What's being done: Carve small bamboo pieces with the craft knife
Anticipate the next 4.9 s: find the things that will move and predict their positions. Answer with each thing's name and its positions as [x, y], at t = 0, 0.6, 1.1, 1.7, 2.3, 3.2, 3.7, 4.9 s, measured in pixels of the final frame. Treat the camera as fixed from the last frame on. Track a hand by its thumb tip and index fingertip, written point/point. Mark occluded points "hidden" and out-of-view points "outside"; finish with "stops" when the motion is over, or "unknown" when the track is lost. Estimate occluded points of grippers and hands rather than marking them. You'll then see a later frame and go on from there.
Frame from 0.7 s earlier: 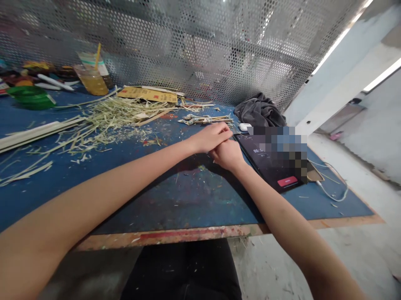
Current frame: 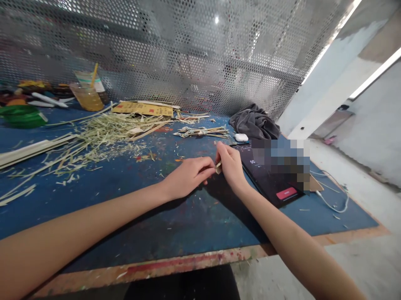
small bamboo piece: [219, 167] [215, 165] [212, 166] [222, 156] [218, 174] hidden hidden [210, 166]
left hand: [216, 170]/[212, 177] [205, 165]/[206, 163] [205, 167]/[205, 163] [212, 172]/[208, 170] [214, 181]/[201, 189] [207, 175]/[195, 169] [204, 168]/[195, 179] [211, 167]/[200, 170]
right hand: [217, 142]/[219, 159] [207, 148]/[217, 160] [208, 155]/[213, 160] [210, 148]/[216, 159] [207, 155]/[209, 173] [201, 153]/[203, 173] [199, 159]/[201, 173] [206, 151]/[203, 163]

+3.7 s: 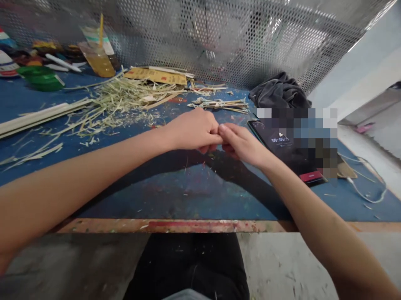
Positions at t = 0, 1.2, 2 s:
left hand: [220, 138]/[210, 149] [227, 138]/[215, 142] [222, 135]/[218, 134]
right hand: [216, 126]/[216, 143] [224, 120]/[219, 133] [224, 119]/[223, 132]

